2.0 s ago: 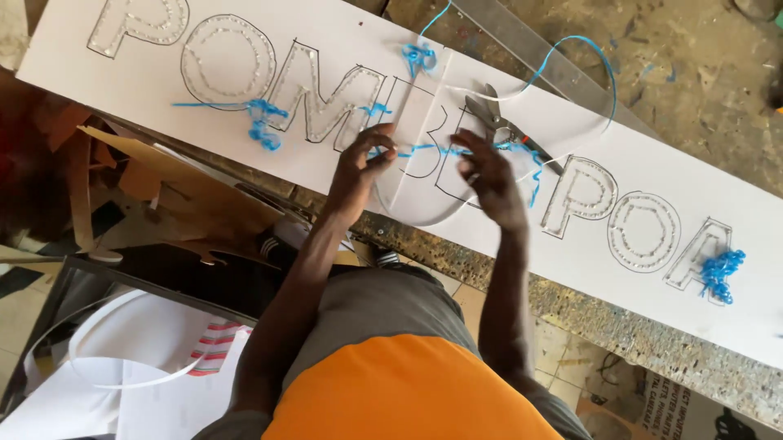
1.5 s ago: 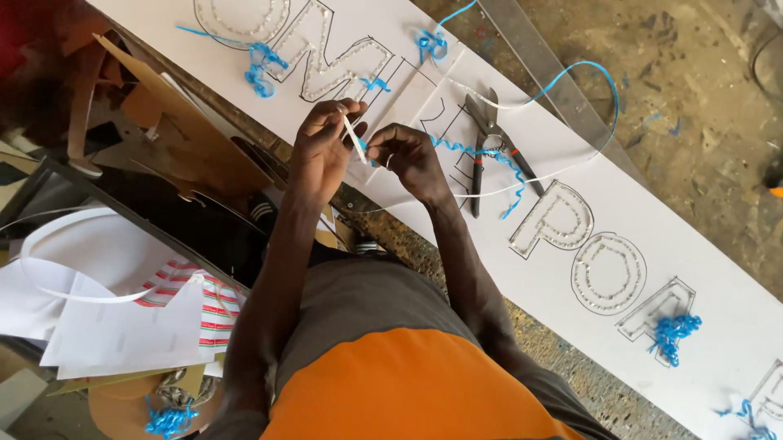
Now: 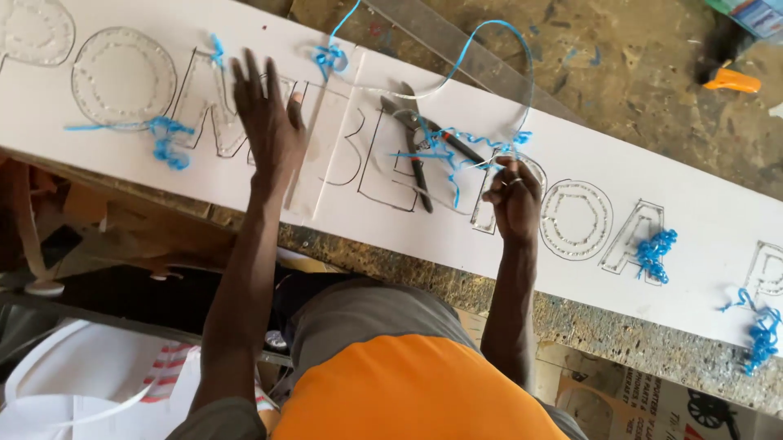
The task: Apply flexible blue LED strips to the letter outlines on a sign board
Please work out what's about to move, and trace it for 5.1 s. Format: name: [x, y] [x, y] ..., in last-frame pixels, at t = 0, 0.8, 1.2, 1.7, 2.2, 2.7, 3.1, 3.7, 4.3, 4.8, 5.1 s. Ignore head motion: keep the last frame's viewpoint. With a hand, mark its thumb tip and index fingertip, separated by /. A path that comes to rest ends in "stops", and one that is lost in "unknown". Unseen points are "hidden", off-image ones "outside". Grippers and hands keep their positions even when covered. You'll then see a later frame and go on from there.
flexible white LED strip with blue backing: [492, 163] [476, 213] [471, 187] [404, 130] [388, 119] [385, 125] [392, 119] [408, 159] stops
left hand: [304, 100]/[279, 66] [396, 129]/[417, 119] [256, 105]/[261, 104] [312, 149]/[308, 130] [289, 189]/[285, 156] [294, 178]/[299, 171] [305, 154]/[308, 154] [297, 156]/[300, 153] [302, 152]/[302, 154] [301, 160]/[300, 158] [299, 159]/[266, 133]
right hand: [505, 175]/[496, 166] [415, 162]/[402, 163] [406, 176]/[395, 145] [433, 162]/[438, 133] [323, 185]/[309, 179] [321, 195]/[311, 182] [339, 173]/[348, 159] [371, 148]/[370, 129] [334, 169]/[333, 166] stops

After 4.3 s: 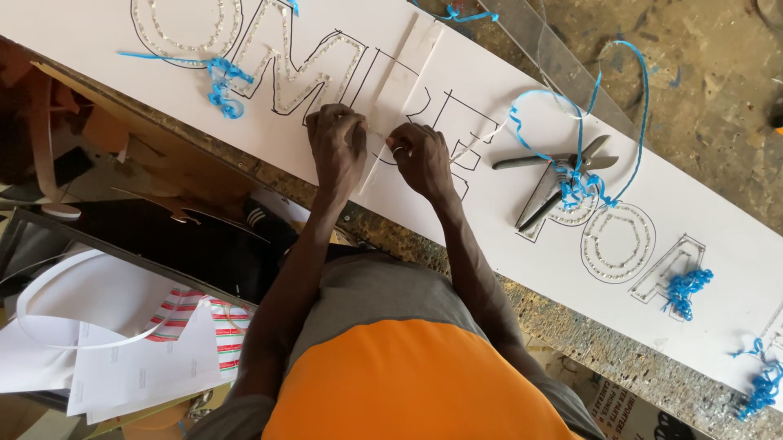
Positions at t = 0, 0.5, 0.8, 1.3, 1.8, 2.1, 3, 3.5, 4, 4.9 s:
flexible white LED strip with blue backing: [475, 145] [475, 144] [471, 146] [471, 144] [471, 142] [471, 146] [482, 137] [492, 137] [493, 131] [489, 97]
left hand: [364, 122]/[363, 124] [360, 130]/[359, 128] [359, 129]/[332, 95] [361, 137]/[362, 134] [373, 154]/[373, 132] [376, 158]/[362, 122] [389, 168]/[381, 135] [398, 174]/[389, 138] [401, 174]/[393, 139] [390, 146]/[394, 136]
right hand: [391, 146]/[390, 142] [391, 147]/[389, 138] [390, 147]/[388, 139] [387, 145]/[388, 139] [391, 144]/[389, 138] [393, 142]/[392, 139] [403, 145]/[410, 144] [426, 139]/[431, 140] [423, 127]/[430, 129] [407, 114]/[404, 110]

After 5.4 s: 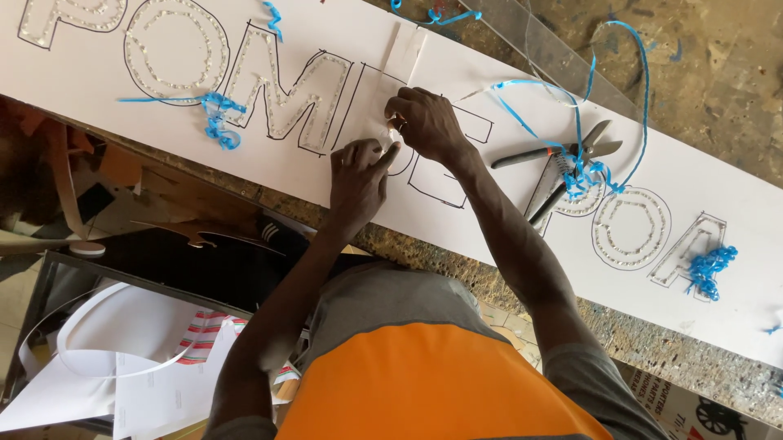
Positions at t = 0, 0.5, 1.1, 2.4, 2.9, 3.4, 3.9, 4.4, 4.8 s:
flexible white LED strip with blue backing: [475, 93] [470, 91] [469, 90] [448, 102] [447, 102] [444, 104] [452, 112] [469, 118] [477, 119]
left hand: [383, 170]/[398, 146] [384, 169]/[396, 148] [384, 171]/[394, 148] [392, 169]/[389, 141] [393, 170]/[383, 131] [393, 169]/[383, 132] [391, 163]/[386, 136] [363, 123]/[335, 93] [360, 115]/[347, 92]
right hand: [395, 121]/[392, 119] [386, 124]/[388, 121] [389, 117]/[375, 101] [360, 89]/[368, 91] [358, 97]/[370, 95] [353, 100]/[368, 96] [357, 104]/[354, 102] [356, 108]/[352, 111] [366, 97]/[346, 81]

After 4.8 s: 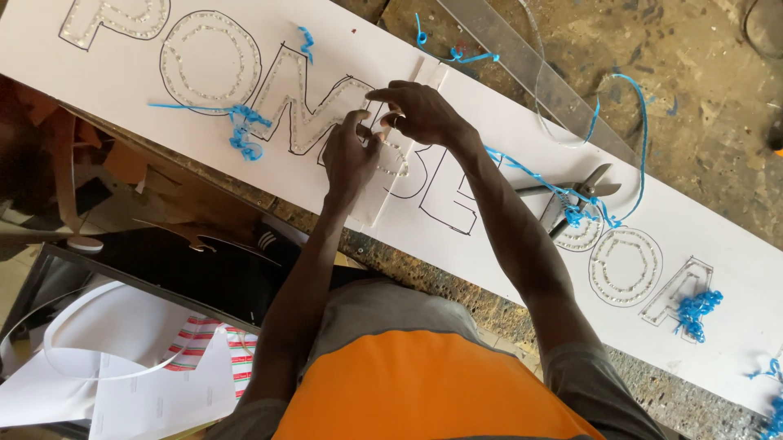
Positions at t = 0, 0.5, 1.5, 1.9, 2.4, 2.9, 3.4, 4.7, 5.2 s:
flexible white LED strip with blue backing: [489, 150] [496, 154] [457, 166] [459, 168] [453, 168] [450, 167] [454, 168] [429, 214] [427, 239]
left hand: [378, 137]/[369, 115] [375, 147]/[377, 141] [366, 143]/[369, 142] [370, 145]/[362, 148] [375, 159]/[365, 159] [370, 161]/[366, 160] [360, 174]/[366, 164] [358, 176]/[360, 176] [348, 174]/[364, 179]
right hand: [386, 121]/[369, 105] [410, 159]/[404, 149] [400, 159]/[376, 149] [386, 146]/[376, 141] [384, 146]/[374, 140] [381, 145]/[376, 136] [383, 145]/[377, 137] [356, 207]/[350, 200] [355, 208]/[353, 192]

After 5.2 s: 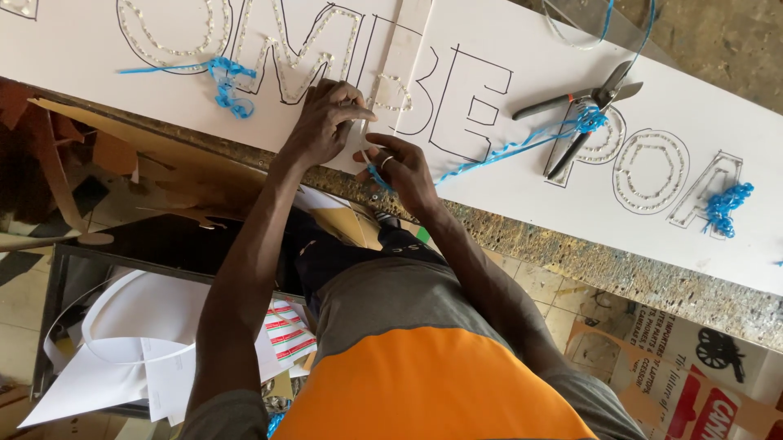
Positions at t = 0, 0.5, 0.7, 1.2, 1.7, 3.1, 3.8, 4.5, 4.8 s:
flexible white LED strip with blue backing: [447, 176] [451, 188] [454, 187] [484, 187] [486, 186] [494, 188] [500, 180] [501, 175] [509, 170]
left hand: [353, 120]/[371, 123] [345, 121]/[365, 131] [348, 108]/[366, 118] [364, 119]/[366, 117] [362, 116]/[372, 118] [368, 114]/[363, 98] [362, 131]/[375, 116] [387, 133]/[393, 124] [398, 130]/[400, 131]
right hand: [368, 153]/[363, 136] [353, 155]/[354, 127] [364, 160]/[349, 136] [401, 135]/[391, 126] [387, 150]/[377, 145] [418, 135]/[404, 130] [421, 141]/[405, 129] [418, 138]/[406, 131] [451, 142]/[435, 125]

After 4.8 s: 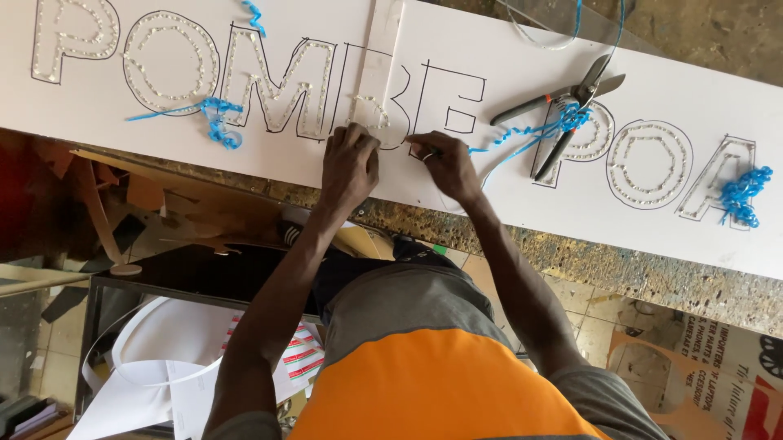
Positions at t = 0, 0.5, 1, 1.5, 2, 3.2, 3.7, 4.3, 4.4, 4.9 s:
flexible white LED strip with blue backing: [487, 176] [486, 159] [489, 150] [493, 142] [498, 135] [494, 116] [492, 116] [489, 107] [489, 103] [502, 110]
left hand: [375, 148]/[377, 148] [374, 149]/[374, 148] [385, 153]/[389, 141] [391, 142]/[390, 130] [395, 135]/[376, 89] [393, 144]/[388, 133] [399, 133]/[382, 110] [403, 145]/[405, 124] [405, 145]/[405, 121] [406, 142]/[404, 115]
right hand: [426, 154]/[408, 139] [582, 112]/[582, 95] [414, 148]/[418, 149] [422, 138]/[419, 134] [422, 128]/[423, 126] [418, 118]/[415, 116] [410, 113]/[405, 98] [403, 98]/[406, 89] [398, 97]/[404, 88] [395, 101]/[400, 90]

